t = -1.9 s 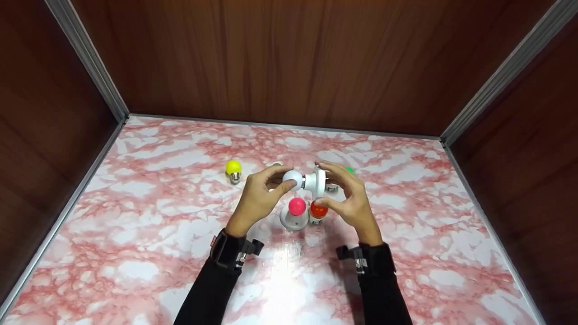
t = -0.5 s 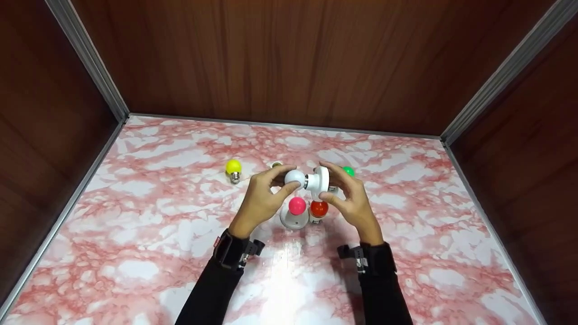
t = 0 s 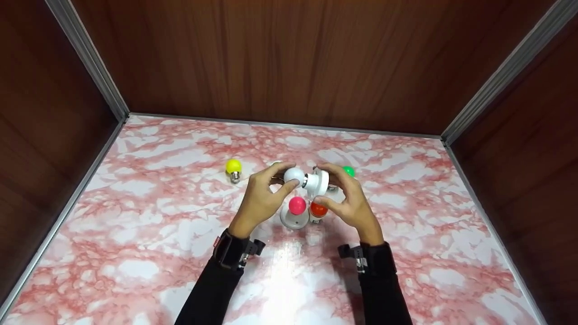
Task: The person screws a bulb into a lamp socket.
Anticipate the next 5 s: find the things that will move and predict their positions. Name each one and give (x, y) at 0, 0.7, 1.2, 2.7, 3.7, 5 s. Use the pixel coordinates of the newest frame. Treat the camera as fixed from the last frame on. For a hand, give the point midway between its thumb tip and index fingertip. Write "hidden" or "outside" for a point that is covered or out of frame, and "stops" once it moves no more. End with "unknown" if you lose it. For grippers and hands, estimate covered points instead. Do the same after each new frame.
white bulb: (294, 178) (304, 175) (340, 167) (342, 204) (341, 208) (340, 209)
white round-base lamp socket: (318, 183) (323, 187) (342, 184) (338, 217) (335, 221) (335, 222)
left hand: (302, 170) (302, 171) (284, 168) (249, 170) (244, 167) (245, 168)
right hand: (321, 180) (328, 184) (355, 188) (343, 215) (336, 219) (355, 184)

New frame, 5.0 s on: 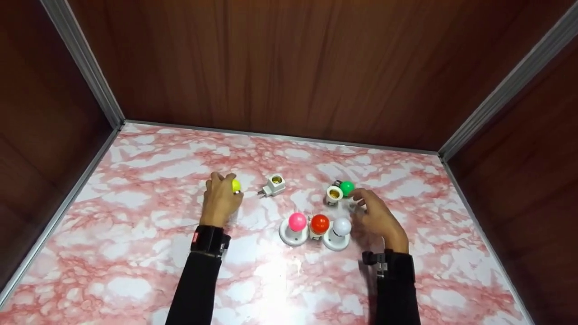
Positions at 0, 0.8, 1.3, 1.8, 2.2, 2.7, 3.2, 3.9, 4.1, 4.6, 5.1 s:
yellow bulb: (236, 186) (236, 191) (236, 181) (241, 174) (250, 171) (263, 168) (286, 175) (294, 180) stops
white cylindrical socket with green switch: (333, 196) (335, 201) (347, 201) (356, 191) (353, 190) (348, 177) (330, 178) (320, 183) stops
left hand: (243, 181) (245, 189) (252, 179) (260, 168) (266, 161) (273, 161) (292, 170) (300, 173) (301, 174) stops
right hand: (355, 200) (336, 195) (350, 197) (358, 187) (354, 185) (354, 176) (336, 177) (327, 184) stops

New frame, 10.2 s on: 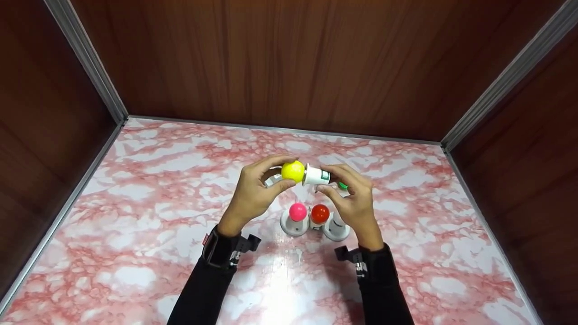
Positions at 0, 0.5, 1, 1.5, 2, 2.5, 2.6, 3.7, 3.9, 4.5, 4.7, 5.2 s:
yellow bulb: (294, 172) (294, 170) (293, 173) (293, 173) (293, 173) (293, 173) (293, 173) (293, 170) (293, 170) (282, 176) stops
white cylindrical socket with green switch: (317, 176) (318, 174) (317, 176) (316, 177) (316, 177) (316, 176) (316, 176) (316, 175) (316, 176) (305, 184) stops
right hand: (323, 175) (325, 173) (323, 174) (323, 176) (322, 176) (323, 173) (323, 172) (322, 174) (322, 175) (310, 182) stops

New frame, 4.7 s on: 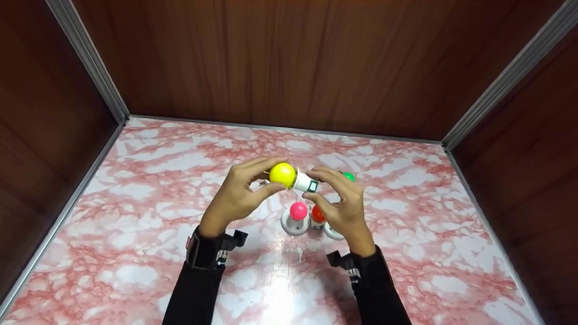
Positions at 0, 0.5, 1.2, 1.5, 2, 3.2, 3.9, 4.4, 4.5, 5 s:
yellow bulb: (283, 175) (284, 173) (283, 184) (278, 195) (272, 210) stops
white cylindrical socket with green switch: (305, 182) (307, 181) (289, 198) (279, 209) (272, 222) stops
left hand: (292, 171) (293, 169) (291, 179) (287, 192) (280, 206) (273, 178) (281, 173) (275, 185) (272, 185) (269, 171)
right hand: (310, 181) (310, 178) (328, 173) (345, 169) (360, 170) (350, 178) (348, 180) (349, 179) (349, 178) (356, 172)

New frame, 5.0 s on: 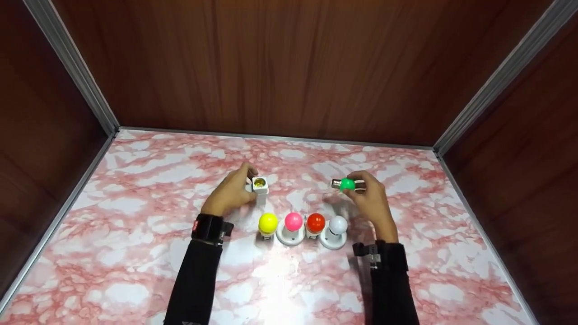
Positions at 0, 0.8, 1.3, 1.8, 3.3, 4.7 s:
green bulb: (346, 185) (351, 173) (317, 188) (306, 194) (312, 187) (310, 183)
white square plug-in socket: (260, 185) (265, 178) (272, 184) (276, 188) (287, 183) (287, 176)
left hand: (263, 182) (269, 175) (275, 177) (278, 170) (290, 177) (290, 172)
right hand: (350, 181) (355, 168) (322, 183) (310, 190) (316, 180) (314, 182)

